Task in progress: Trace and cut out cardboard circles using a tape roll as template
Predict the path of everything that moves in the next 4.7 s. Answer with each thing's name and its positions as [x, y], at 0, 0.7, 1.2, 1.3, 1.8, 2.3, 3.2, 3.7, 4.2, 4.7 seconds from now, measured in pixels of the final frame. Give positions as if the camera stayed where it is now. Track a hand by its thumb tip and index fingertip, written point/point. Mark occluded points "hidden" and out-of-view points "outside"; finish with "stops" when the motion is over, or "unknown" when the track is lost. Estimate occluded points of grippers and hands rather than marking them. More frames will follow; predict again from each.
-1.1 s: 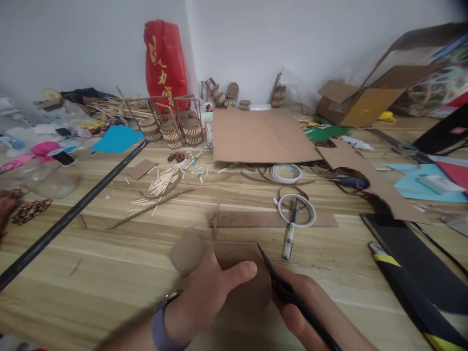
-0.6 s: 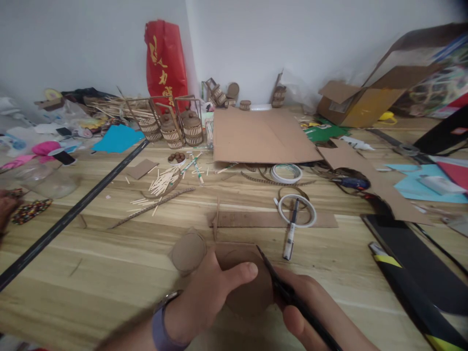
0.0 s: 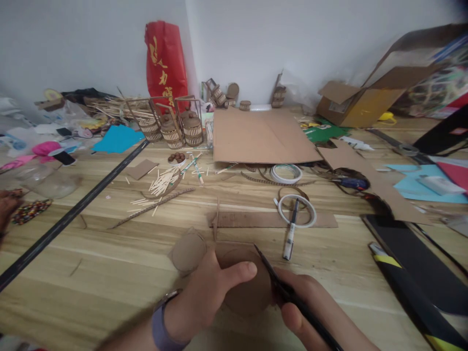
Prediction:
black-handled scissors: [285, 292] [285, 288] [285, 289] [285, 289] [284, 288] [284, 280] [283, 266] [276, 260] [286, 262] [292, 256]
rounded brown cardboard piece: [244, 278] [244, 279] [245, 279] [244, 280] [243, 279] [229, 254] [230, 241] stops
left hand: [259, 260]/[257, 231] [258, 263]/[260, 238] [260, 266]/[258, 226] [259, 265]/[257, 225] [258, 264]/[263, 241] [232, 235]/[242, 236] [261, 251]/[268, 257] [250, 247]/[258, 251] [260, 266]/[263, 278] [288, 308]/[274, 299]
right hand: [280, 319]/[266, 310] [292, 318]/[255, 274] [284, 313]/[259, 236] [278, 316]/[257, 239] [266, 295]/[253, 240] unknown

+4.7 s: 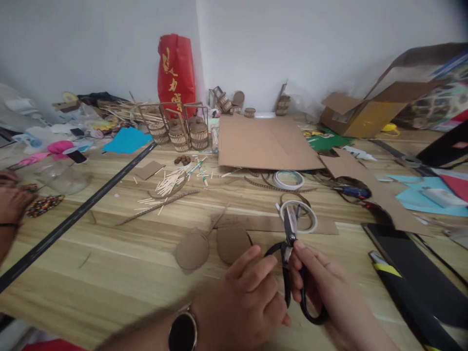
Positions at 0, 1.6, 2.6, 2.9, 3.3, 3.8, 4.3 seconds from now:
black-handled scissors: [292, 258] [298, 255] [282, 276] [283, 275] [292, 267] [292, 271] [303, 276]
left hand: [287, 308]/[273, 299] [286, 291]/[270, 262] [261, 259]/[252, 283] [261, 259]/[253, 290] [267, 260]/[264, 294] [265, 260]/[257, 305] [260, 262]/[251, 307]
right hand: [290, 239]/[293, 266] [300, 251]/[294, 284] [273, 256]/[290, 293] [276, 254]/[295, 291] [291, 243]/[304, 279] [289, 249]/[301, 284] [316, 242]/[279, 264]

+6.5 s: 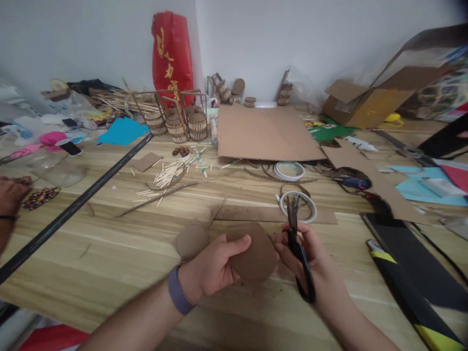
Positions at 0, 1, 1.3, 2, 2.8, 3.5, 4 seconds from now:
black-handled scissors: [297, 248] [291, 269] [291, 269] [291, 276] [290, 281] [287, 279] [284, 277]
rounded brown cardboard piece: [253, 253] [245, 248] [248, 253] [250, 260] stops
left hand: [253, 237]/[262, 238] [252, 235]/[249, 230] [255, 241]/[247, 242] [262, 248]/[267, 244] [260, 252]/[264, 233] [260, 251]/[263, 236] [261, 253]/[264, 238]
right hand: [279, 240]/[283, 229] [288, 270]/[268, 269] [282, 273]/[257, 250] [292, 293]/[253, 250] [291, 298]/[257, 264] [288, 299]/[247, 254] [288, 296]/[246, 255]

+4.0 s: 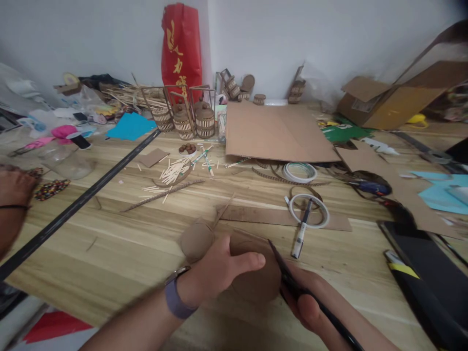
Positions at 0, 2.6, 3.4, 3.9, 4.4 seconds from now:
rounded brown cardboard piece: [255, 266] [250, 257] stops
right hand: [303, 311]/[254, 259] [293, 299]/[266, 300] [300, 306]/[281, 314] [294, 299]/[275, 313] unknown

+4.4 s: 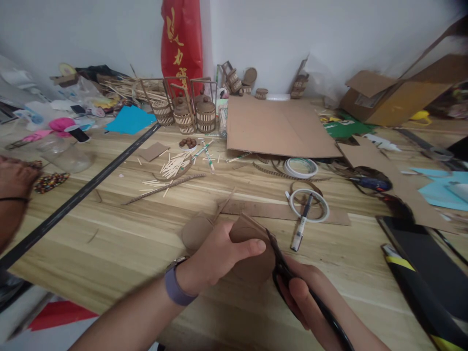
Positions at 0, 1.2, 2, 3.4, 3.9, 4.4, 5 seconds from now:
rounded brown cardboard piece: [252, 250] [251, 251] [251, 251] [254, 257] [255, 257] [253, 257] [254, 263]
left hand: [272, 245]/[271, 233] [270, 246]/[268, 233] [270, 245]/[272, 236] [275, 254]/[275, 237] [276, 254]/[277, 241] [275, 255]/[278, 246] [277, 263]/[280, 257]

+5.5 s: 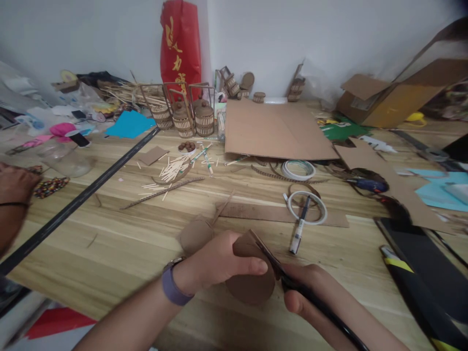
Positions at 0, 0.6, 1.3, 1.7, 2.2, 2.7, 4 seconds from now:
black-handled scissors: [292, 284] [286, 273] stops
rounded brown cardboard piece: [251, 269] [250, 247] [252, 252] [251, 251] [251, 252] [251, 252] [253, 257]
left hand: [277, 269]/[280, 264] [268, 241]/[267, 232] [271, 247]/[269, 235] [272, 247]/[269, 230] [271, 247]/[267, 230] [272, 249]/[269, 232] [274, 253]/[274, 240]
right hand: [283, 303]/[253, 281] [273, 286]/[253, 248] [285, 281]/[256, 248] [283, 280]/[256, 253] [280, 278]/[254, 252] [278, 276]/[253, 250] [281, 276]/[257, 247]

